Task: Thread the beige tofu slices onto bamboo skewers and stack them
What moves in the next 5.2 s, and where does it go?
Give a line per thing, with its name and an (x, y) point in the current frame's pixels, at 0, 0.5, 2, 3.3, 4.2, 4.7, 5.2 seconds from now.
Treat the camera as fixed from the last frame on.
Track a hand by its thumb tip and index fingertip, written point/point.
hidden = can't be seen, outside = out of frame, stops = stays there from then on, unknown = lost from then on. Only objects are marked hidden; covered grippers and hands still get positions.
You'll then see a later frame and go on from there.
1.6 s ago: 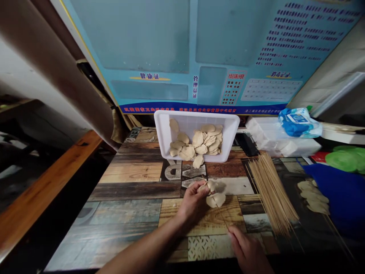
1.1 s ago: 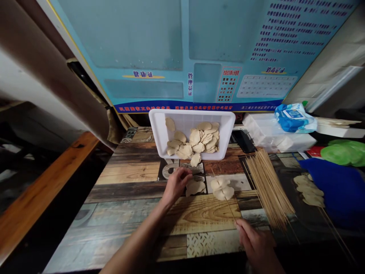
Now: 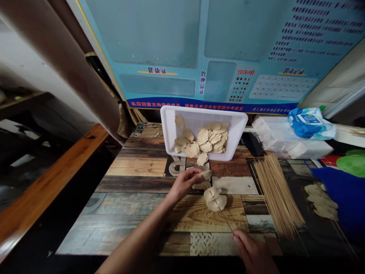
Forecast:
bamboo skewer with tofu slices: (220, 207) (219, 205) (221, 206) (233, 203) (220, 209) (221, 207) (220, 205)
beige tofu slice: (204, 176) (205, 178) (211, 188) (225, 187) (212, 192) (213, 191) hidden
beige tofu slice: hidden hidden hidden (198, 183) (201, 176) (206, 178) (205, 180)
left hand: (203, 176)/(204, 175) (203, 178)/(205, 176) (215, 195)/(215, 190) (198, 182)/(202, 177) (200, 173)/(198, 173) (205, 176)/(205, 173) (205, 178)/(207, 176)
right hand: (237, 237)/(230, 242) (239, 236)/(230, 235) (240, 236)/(234, 243) (250, 234)/(240, 233) (240, 241)/(232, 243) (238, 237)/(231, 240) (240, 237)/(231, 232)

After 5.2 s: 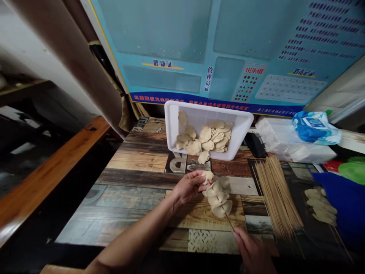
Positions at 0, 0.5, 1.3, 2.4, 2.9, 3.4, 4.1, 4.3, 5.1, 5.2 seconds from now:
bamboo skewer with tofu slices: (221, 205) (222, 203) (328, 208) (325, 209) stops
bamboo skewer with tofu slices: hidden hidden hidden hidden (246, 199) (241, 201) (237, 197) (226, 200) (216, 205) (217, 204)
beige tofu slice: hidden hidden hidden hidden (194, 146) (195, 145) (202, 157) (202, 172) stops
left hand: (207, 177)/(208, 174) (211, 181)/(210, 174) (215, 185)/(210, 178) (198, 149)/(197, 148) (192, 147)/(193, 147) (194, 151)/(194, 150) (199, 157)/(196, 158) (202, 169)/(201, 170) (203, 174)/(205, 172) (202, 172)/(203, 171)
right hand: (239, 236)/(229, 232) (238, 236)/(231, 236) (364, 253)/(350, 252) (281, 212)/(276, 212) (266, 232)/(260, 236) (259, 232)/(255, 237) (251, 230)/(242, 226) (243, 232)/(232, 225) (235, 233)/(224, 224) (236, 234)/(225, 224)

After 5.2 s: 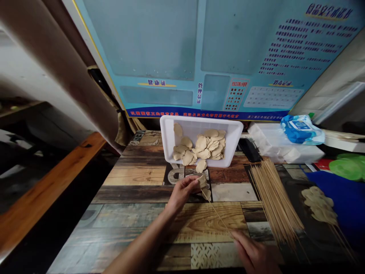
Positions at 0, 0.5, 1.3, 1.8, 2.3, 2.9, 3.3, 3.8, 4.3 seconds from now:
bamboo skewer with tofu slices: (217, 213) (219, 212) (219, 213) (221, 216) (230, 214) (223, 214) (219, 214) stops
beige tofu slice: (202, 181) (206, 188) (206, 189) (218, 208) (226, 209) (220, 211) (216, 210) stops
beige tofu slice: (201, 166) (201, 166) (201, 166) (201, 166) (201, 165) (205, 183) (207, 182) (205, 187) (207, 189)
left hand: (199, 182)/(201, 180) (203, 186)/(205, 184) (205, 191)/(207, 187) (218, 208)/(217, 196) (204, 171)/(205, 168) (204, 183)/(202, 181) (202, 183)/(204, 182) (204, 187)/(205, 184) (207, 190)/(208, 186)
right hand: (238, 243)/(226, 234) (238, 240)/(228, 234) (239, 241)/(229, 236) (238, 239)/(228, 239) (248, 244)/(238, 248) (242, 244)/(232, 242) (237, 241)/(228, 242) (239, 242)/(230, 238) (237, 240)/(228, 238)

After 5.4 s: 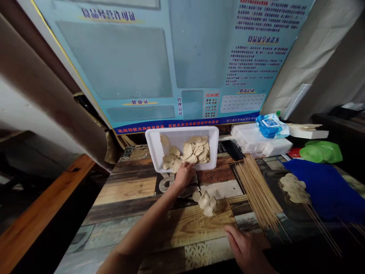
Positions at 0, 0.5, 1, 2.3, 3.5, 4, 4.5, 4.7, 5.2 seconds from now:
beige tofu slice: hidden (178, 163) (192, 184) (195, 186) (202, 198) (206, 202) stops
left hand: (191, 169)/(194, 165) (177, 167)/(177, 167) (188, 181)/(190, 179) (192, 187)/(192, 184) (204, 199)/(206, 197) (176, 171)/(177, 168) (163, 164)/(165, 159) (164, 161)/(166, 159) (164, 161)/(169, 158)

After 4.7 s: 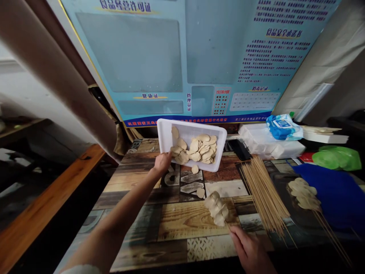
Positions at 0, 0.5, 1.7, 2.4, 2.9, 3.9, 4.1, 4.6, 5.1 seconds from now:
bamboo skewer with tofu slices: (218, 211) (217, 211) (213, 211) (212, 215) (212, 216) (212, 213) (212, 211) stops
beige tofu slice: (212, 200) (211, 200) (206, 201) (205, 205) (205, 206) hidden hidden hidden hidden
beige tofu slice: hidden (180, 157) (194, 187) (194, 186) (195, 187) (198, 189) (200, 189) (203, 187) (205, 189)
left hand: (170, 157)/(172, 154) (171, 156)/(175, 153) (193, 181)/(194, 179) (193, 182)/(194, 181) (193, 183)/(195, 183) (197, 186)/(198, 184) (198, 189)/(199, 185) (199, 188)/(200, 185) (204, 193)/(203, 184)
right hand: (234, 232)/(228, 237) (233, 231)/(227, 237) (227, 231)/(222, 236) (228, 234)/(223, 240) (228, 235)/(223, 242) (227, 231)/(222, 235) stops

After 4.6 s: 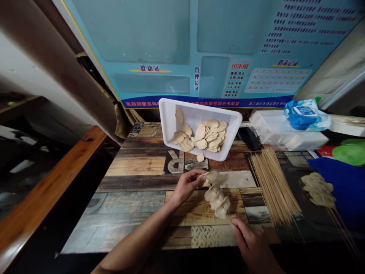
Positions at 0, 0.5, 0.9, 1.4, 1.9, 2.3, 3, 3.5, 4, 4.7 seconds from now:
bamboo skewer with tofu slices: (218, 202) (218, 199) (217, 201) (219, 201) (337, 193) (329, 193) hidden hidden hidden hidden
bunch of tofu skewers: (318, 190) (318, 190) (318, 190) (318, 190) (318, 190) (318, 190) (320, 191) outside outside (339, 196)
blue cloth: (344, 186) (344, 186) (344, 186) (344, 186) (344, 186) (344, 186) (344, 186) (344, 186) outside hidden
beige tofu slice: (211, 178) (212, 181) (211, 184) (214, 186) hidden hidden hidden hidden hidden hidden
left hand: (207, 180)/(207, 175) (212, 185)/(210, 175) (214, 189)/(214, 187) (215, 190)/(216, 188) (218, 190)/(215, 181) unknown
right hand: (235, 224)/(228, 227) (236, 224)/(229, 228) (235, 226)/(228, 228) (237, 225)/(230, 227) (360, 221)/(355, 224) (360, 217)/(363, 219) (328, 215)/(329, 212) outside outside outside/(358, 228)

